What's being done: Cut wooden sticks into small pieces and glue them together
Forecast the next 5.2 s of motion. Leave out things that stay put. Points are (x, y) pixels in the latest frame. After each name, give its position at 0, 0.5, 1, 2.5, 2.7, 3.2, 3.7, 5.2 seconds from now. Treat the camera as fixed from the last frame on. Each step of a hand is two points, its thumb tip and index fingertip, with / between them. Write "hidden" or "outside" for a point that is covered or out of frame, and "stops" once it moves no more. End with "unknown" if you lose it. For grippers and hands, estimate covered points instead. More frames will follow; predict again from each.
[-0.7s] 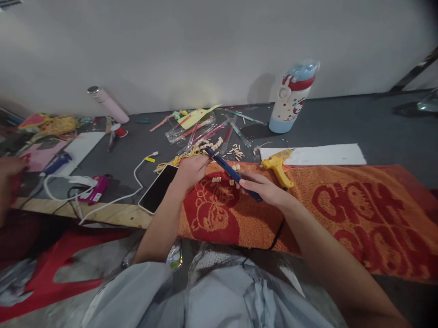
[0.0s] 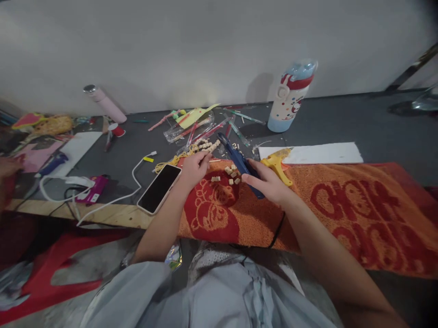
blue cutting pliers: (238, 160) (287, 158) (319, 170) (320, 177) stops
long thin wooden stick: (211, 161) (192, 166) (199, 169) (203, 168) stops
left hand: (210, 156)/(209, 165) (217, 162)/(218, 164) (224, 168)/(224, 170) (227, 170)/(229, 167) (228, 171)/(230, 171) (228, 174)/(233, 175) (231, 170)/(233, 170) (231, 169)/(231, 172)
right hand: (240, 174)/(239, 168) (284, 174)/(301, 160) (309, 188)/(334, 184) (234, 166)/(235, 171) (233, 169)/(235, 172) (234, 172)/(235, 173) (235, 170)/(236, 170) (232, 172)/(233, 175)

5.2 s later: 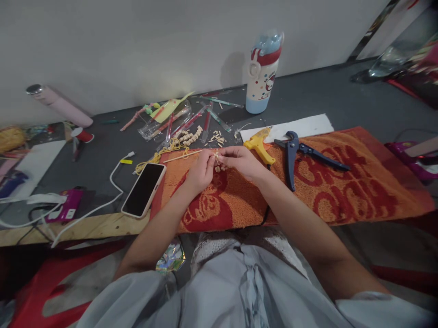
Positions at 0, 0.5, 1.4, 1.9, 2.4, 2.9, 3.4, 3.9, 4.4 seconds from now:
short wooden stick piece: (216, 155) (215, 155) (217, 153) (211, 155) (211, 156) (200, 155) (209, 157) stops
left hand: (213, 157)/(215, 160) (213, 155)/(213, 158) (214, 156)/(215, 157) (213, 155)/(216, 148) (210, 157)/(212, 155) (202, 156)/(204, 153) (213, 159)/(215, 155) (212, 160)/(213, 160) (210, 162)/(212, 161)
right hand: (214, 159)/(217, 162) (214, 157)/(217, 162) (220, 149)/(221, 153) (217, 155)/(218, 156) (217, 156)/(220, 159) (218, 158)/(220, 162) (219, 157)/(219, 160) (220, 158)/(217, 162) (221, 161)/(218, 163)

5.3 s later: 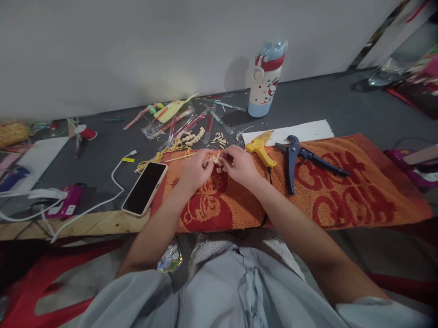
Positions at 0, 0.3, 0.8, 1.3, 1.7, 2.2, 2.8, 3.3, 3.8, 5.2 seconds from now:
short wooden stick piece: (214, 159) (216, 158) (214, 160) (212, 160) (214, 159) (214, 158) (214, 158) (215, 159) (212, 156) (205, 165)
left hand: (209, 160)/(211, 153) (213, 161)/(214, 155) (212, 163)/(213, 160) (212, 162)/(212, 161) (212, 163)/(212, 162) (211, 161)/(212, 161) (212, 161)/(212, 162) (210, 163)/(212, 164) (213, 161)/(214, 155) (213, 159)/(215, 154)

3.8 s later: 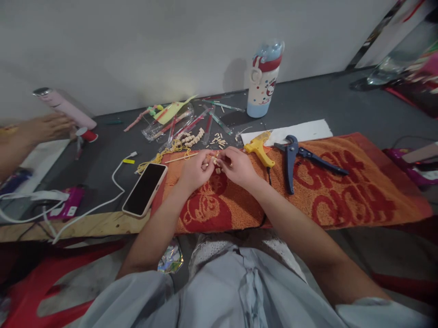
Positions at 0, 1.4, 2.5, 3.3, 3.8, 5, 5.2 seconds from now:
short wooden stick piece: (211, 157) (204, 166) (202, 158) (187, 156) (197, 174) stops
left hand: (212, 161)/(213, 156) (212, 159)/(214, 155) (207, 157)/(208, 156) (193, 162)/(191, 163) (195, 177)/(195, 173) stops

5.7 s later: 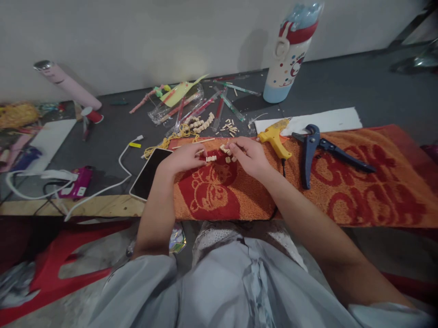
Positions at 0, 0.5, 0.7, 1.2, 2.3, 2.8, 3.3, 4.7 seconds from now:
right hand: (229, 144)/(227, 153) (229, 144)/(227, 154) (229, 144)/(227, 154) (228, 144)/(227, 154) (228, 148)/(225, 156) (227, 150)/(226, 158) stops

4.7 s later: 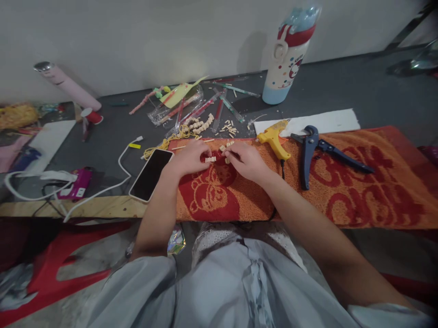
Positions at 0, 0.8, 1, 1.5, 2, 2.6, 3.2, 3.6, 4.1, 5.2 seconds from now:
row of glued wooden pieces: (211, 159) (211, 159) (211, 159) (211, 160) (213, 155) (224, 153) (226, 151) (226, 150) (226, 150) (221, 149)
left hand: (209, 162)/(209, 158) (209, 163)/(210, 160) (209, 163)/(211, 157) (210, 163)/(210, 160) (212, 155)/(213, 153) (225, 154)/(226, 155) (225, 151)/(221, 149) (226, 150)/(221, 149) (223, 152)/(221, 151) (218, 152)/(216, 150)
right hand: (226, 154)/(225, 161) (226, 155)/(225, 162) (226, 156)/(224, 162) (226, 155)/(224, 161) (226, 154)/(223, 157) (227, 155)/(223, 155) (226, 152)/(225, 148) (225, 151)/(225, 148) (224, 152)/(224, 149) (263, 142)/(272, 141)

